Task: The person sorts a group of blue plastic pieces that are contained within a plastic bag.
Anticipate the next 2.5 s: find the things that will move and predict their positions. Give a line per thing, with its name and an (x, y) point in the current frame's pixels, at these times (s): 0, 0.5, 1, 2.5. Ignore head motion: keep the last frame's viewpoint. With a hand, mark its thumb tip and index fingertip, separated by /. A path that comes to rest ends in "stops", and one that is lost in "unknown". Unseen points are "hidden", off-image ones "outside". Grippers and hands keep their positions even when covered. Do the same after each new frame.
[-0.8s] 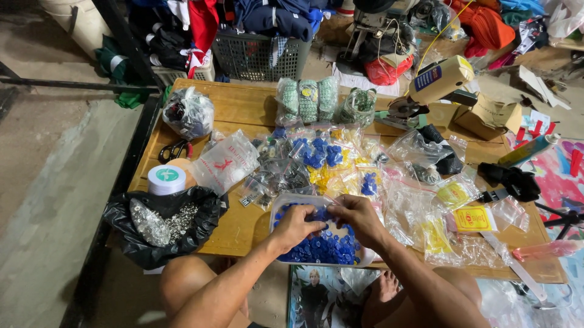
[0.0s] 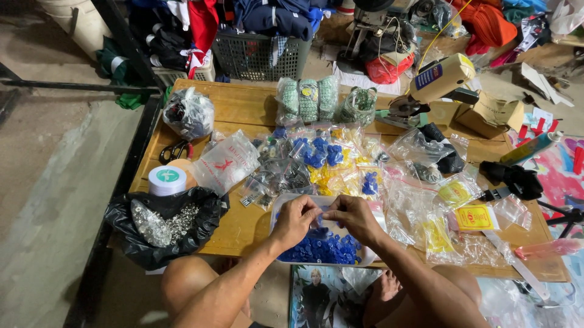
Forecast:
small clear bag of blue plastic pieces: (318, 220) (317, 214) (321, 213) (342, 182)
left hand: (320, 208)/(319, 215) (304, 194)/(304, 199) (321, 216)/(316, 210) (307, 203)/(311, 206)
right hand: (321, 217)/(330, 217) (316, 226)/(323, 228) (318, 217)/(325, 223) (344, 186)/(346, 188)

